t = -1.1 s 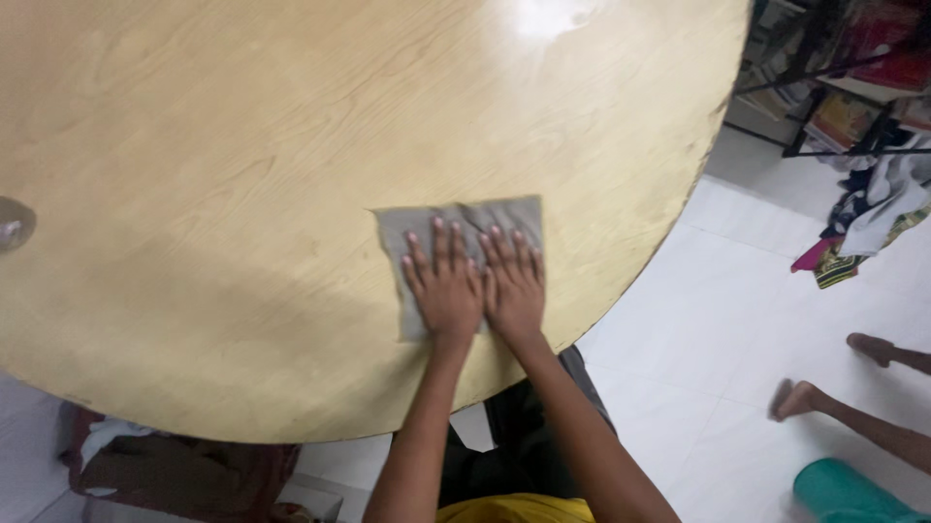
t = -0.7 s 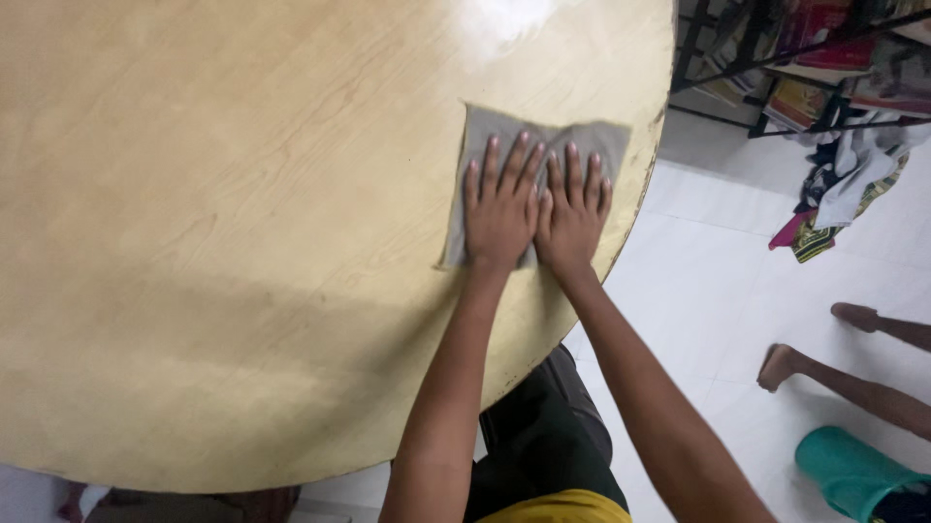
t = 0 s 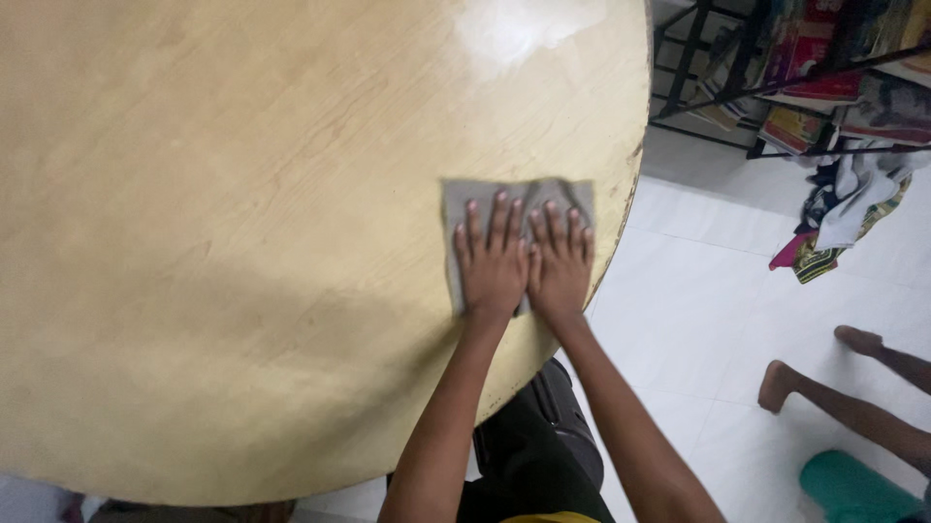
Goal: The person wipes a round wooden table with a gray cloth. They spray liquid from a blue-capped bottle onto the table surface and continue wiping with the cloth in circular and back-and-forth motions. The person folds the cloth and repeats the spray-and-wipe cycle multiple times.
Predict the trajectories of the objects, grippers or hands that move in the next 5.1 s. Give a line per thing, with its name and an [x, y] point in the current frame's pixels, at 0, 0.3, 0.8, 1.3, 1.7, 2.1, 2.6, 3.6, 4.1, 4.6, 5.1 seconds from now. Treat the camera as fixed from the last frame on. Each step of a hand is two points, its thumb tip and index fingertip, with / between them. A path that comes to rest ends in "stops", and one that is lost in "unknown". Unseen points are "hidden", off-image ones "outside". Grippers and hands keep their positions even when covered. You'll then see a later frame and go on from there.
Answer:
gray cloth: [518, 244] [557, 135] [502, 245] [566, 104] [510, 275] [587, 198] [537, 307] [487, 336] [366, 404] [330, 342] [333, 420]
left hand: [523, 242]/[514, 199] [555, 132]/[558, 84] [512, 245]/[498, 205] [562, 110]/[561, 59] [529, 272]/[516, 230] [579, 207]/[586, 165] [551, 311]/[543, 270] [484, 346]/[489, 306] [371, 413]/[356, 378] [323, 351]/[306, 317] [335, 430]/[310, 398]
right hand: [533, 246]/[537, 210] [560, 138]/[572, 97] [516, 245]/[517, 207] [567, 113]/[581, 67] [526, 274]/[534, 237] [582, 211]/[605, 175] [548, 310]/[559, 279] [486, 335]/[502, 302] [381, 405]/[382, 371] [328, 342]/[327, 302] [352, 411]/[337, 379]

